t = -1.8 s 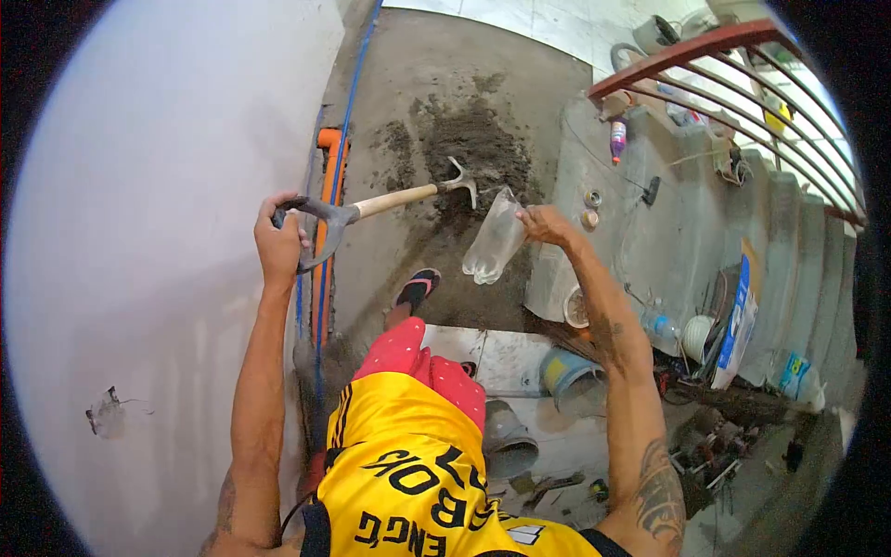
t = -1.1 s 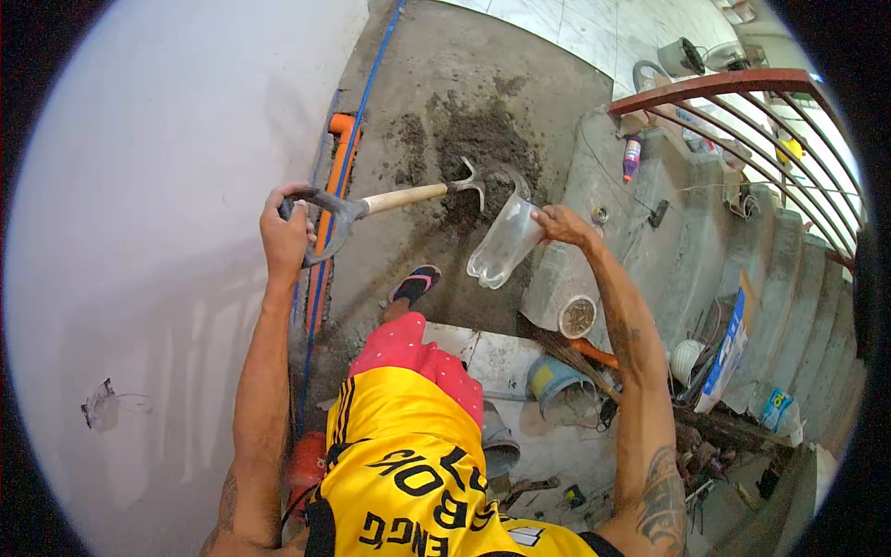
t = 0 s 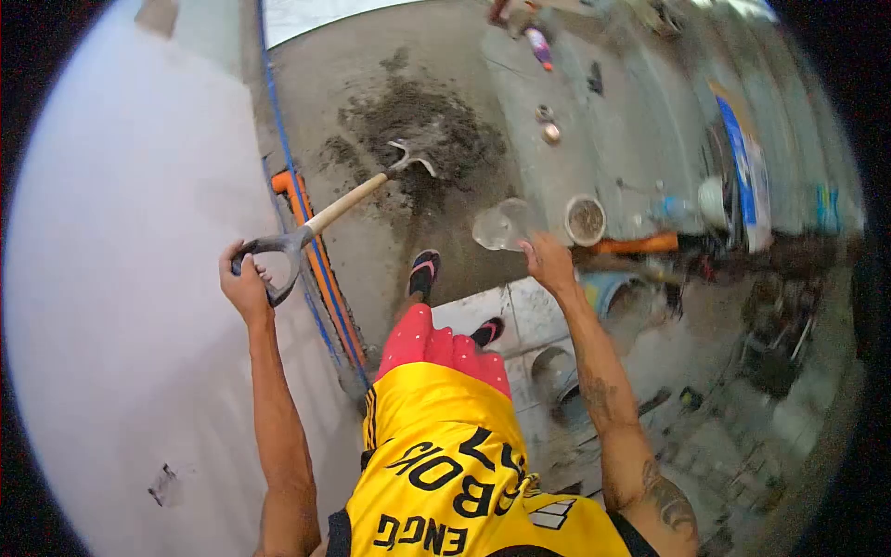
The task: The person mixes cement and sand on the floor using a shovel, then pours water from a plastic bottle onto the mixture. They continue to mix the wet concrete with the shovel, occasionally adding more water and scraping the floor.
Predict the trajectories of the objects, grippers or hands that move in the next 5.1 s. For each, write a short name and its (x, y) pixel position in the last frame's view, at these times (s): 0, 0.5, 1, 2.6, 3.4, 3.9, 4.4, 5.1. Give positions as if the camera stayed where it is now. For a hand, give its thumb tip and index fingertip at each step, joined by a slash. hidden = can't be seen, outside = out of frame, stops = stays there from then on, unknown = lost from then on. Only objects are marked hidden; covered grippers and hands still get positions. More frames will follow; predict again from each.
shovel with wooden shaft and D-grip: (351, 201) (437, 220) (526, 257) (495, 255) (470, 250) (513, 275) (474, 309) (447, 241)
clear cut plastic bottle: (505, 226) (600, 386) hidden hidden hidden hidden hidden hidden
left hand: (249, 257)/(243, 242) (340, 275)/(328, 259) (484, 304)/(477, 300) (495, 239)/(494, 240) (474, 244)/(470, 246) (505, 241)/(504, 246) (466, 285)/(468, 288) (445, 207)/(442, 211)
right hand: (525, 244)/(532, 243) (581, 394)/(584, 394) (583, 384)/(585, 384) (559, 358)/(557, 358) (495, 362)/(495, 360) (554, 402)/(550, 404) (534, 411)/(531, 410) (497, 350)/(492, 354)

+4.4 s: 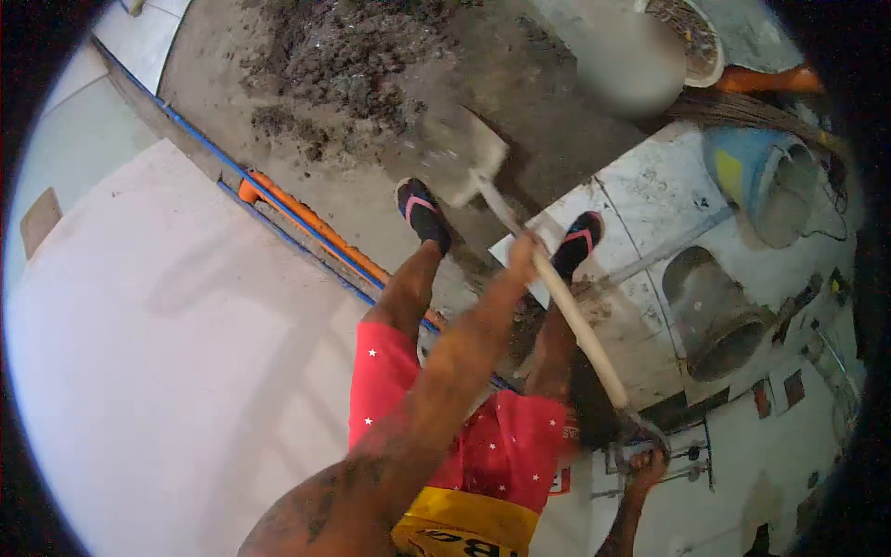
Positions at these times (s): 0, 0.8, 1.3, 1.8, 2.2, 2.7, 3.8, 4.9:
shovel with wooden shaft and D-grip: (551, 278) (441, 191) (605, 259) (584, 107) (400, 21) (530, 267) (551, 187) (504, 243)
left hand: (531, 230)/(536, 234) (406, 129)/(404, 139) (591, 201)/(592, 206) (559, 67)/(565, 74) (391, 7)/(387, 17) (467, 139)/(471, 145) (518, 135)/(519, 136) (499, 203)/(490, 211)
right hand: (659, 449)/(654, 448) (602, 355)/(595, 360) (697, 426)/(689, 424) (731, 332)/(735, 331) (671, 449)/(684, 451) outside (698, 359)/(692, 368) (680, 342)/(666, 341)

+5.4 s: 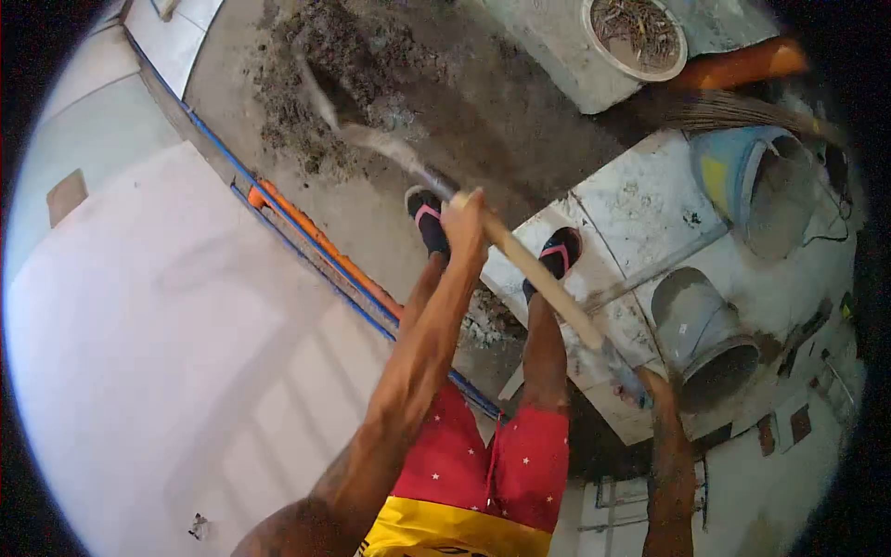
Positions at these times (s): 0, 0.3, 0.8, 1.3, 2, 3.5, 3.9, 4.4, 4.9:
shovel with wooden shaft and D-grip: (494, 231) (501, 247) (511, 280) (483, 255) (447, 271) (513, 282) (503, 279) (504, 265) (510, 291)
left hand: (478, 188)/(476, 195) (486, 203)/(489, 210) (501, 233)/(503, 238) (466, 218)/(468, 220) (375, 227)/(383, 239) (484, 232)/(490, 246) (474, 227)/(475, 243) (471, 219)/(472, 225) (463, 214)/(468, 229)
right hand: (634, 365)/(622, 373) (632, 368)/(622, 379) (639, 386)/(634, 399) (633, 390)/(630, 404) (647, 364)/(653, 354) (694, 393)/(685, 390) (685, 419)/(682, 412) (671, 395)/(661, 396) (649, 468)/(656, 463)

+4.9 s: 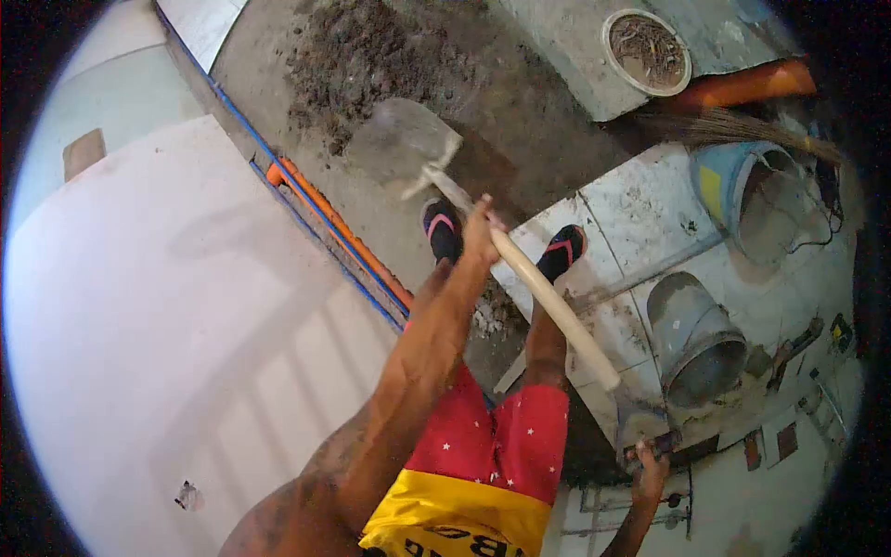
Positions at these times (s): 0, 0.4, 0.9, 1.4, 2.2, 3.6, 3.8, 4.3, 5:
shovel with wooden shaft and D-grip: (522, 267) (590, 307) (445, 202) (431, 196) (502, 289) (427, 243) (434, 216) (414, 164) (376, 191)
left hand: (484, 197)/(488, 210) (583, 263)/(583, 268) (429, 156)/(431, 162) (396, 128)/(399, 140) (494, 244)/(497, 250) (392, 215)/(395, 220) (402, 191)/(405, 195) (385, 137)/(389, 142) (348, 159)/(353, 164)
right hand: (642, 446)/(649, 443) (651, 501)/(649, 500) (571, 365)/(560, 374) (577, 368)/(570, 374) (591, 457)/(586, 459) (607, 301)/(621, 296) (597, 263)/(603, 267) (555, 220)/(556, 226) (533, 286)/(529, 295)

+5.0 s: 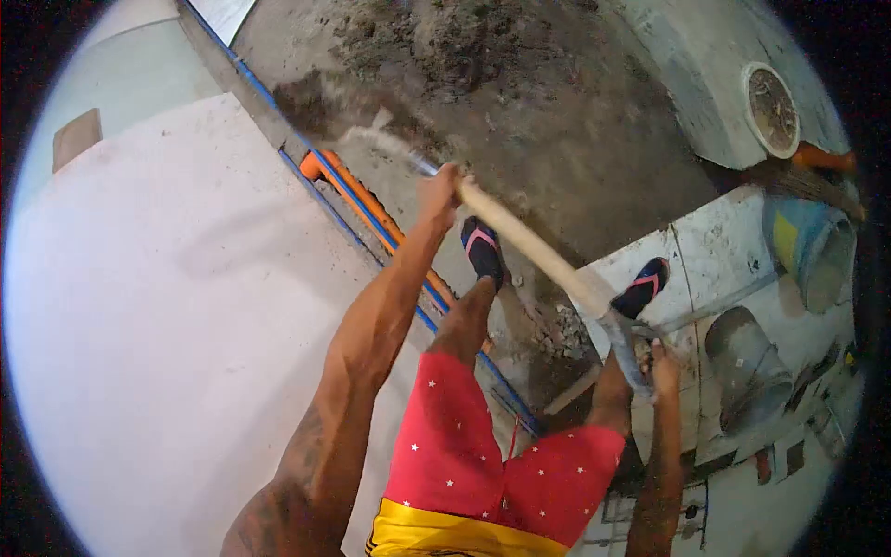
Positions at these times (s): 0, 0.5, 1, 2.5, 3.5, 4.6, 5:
shovel with wooden shaft and D-grip: (490, 212) (458, 198) (503, 170) (563, 161) (524, 174) (699, 356) (663, 186)
left hand: (454, 163)/(457, 170) (428, 155)/(430, 159) (481, 116)/(476, 125) (536, 119)/(525, 124) (495, 140)/(497, 149) (710, 318)/(707, 316) (656, 138)/(655, 142)
right hand: (655, 340)/(646, 347) (585, 301)/(588, 303) (619, 331)/(612, 343) (705, 312)/(698, 324) (675, 289)/(664, 300) (711, 513)/(710, 514) (748, 399)/(754, 404)

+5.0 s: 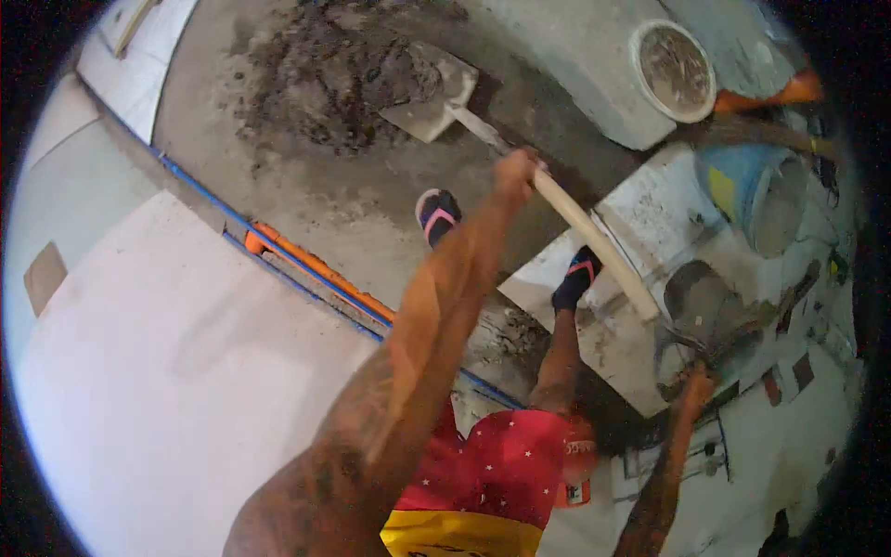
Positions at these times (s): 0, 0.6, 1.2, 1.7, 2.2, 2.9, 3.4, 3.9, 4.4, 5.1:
shovel with wooden shaft and D-grip: (557, 198) (428, 277) (508, 366) (629, 323) (540, 240) (482, 250) (562, 304) (522, 267) (448, 271) (570, 297)
left hand: (538, 154)/(539, 157) (399, 163)/(402, 169) (457, 239)/(457, 250) (603, 248)/(605, 252) (514, 202)/(518, 197) (447, 193)/(452, 200) (537, 247)/(538, 257) (492, 221)/(494, 220) (414, 227)/(419, 233) (537, 234)/(537, 239)
right hand: (697, 371)/(706, 372) (555, 528)/(549, 529) (567, 556)/(565, 554) (703, 496)/(698, 494) (679, 397)/(674, 404) (633, 387)/(625, 386) (684, 430)/(680, 434) (673, 404)/(670, 405) (614, 375)/(611, 378) (698, 420)/(693, 427)

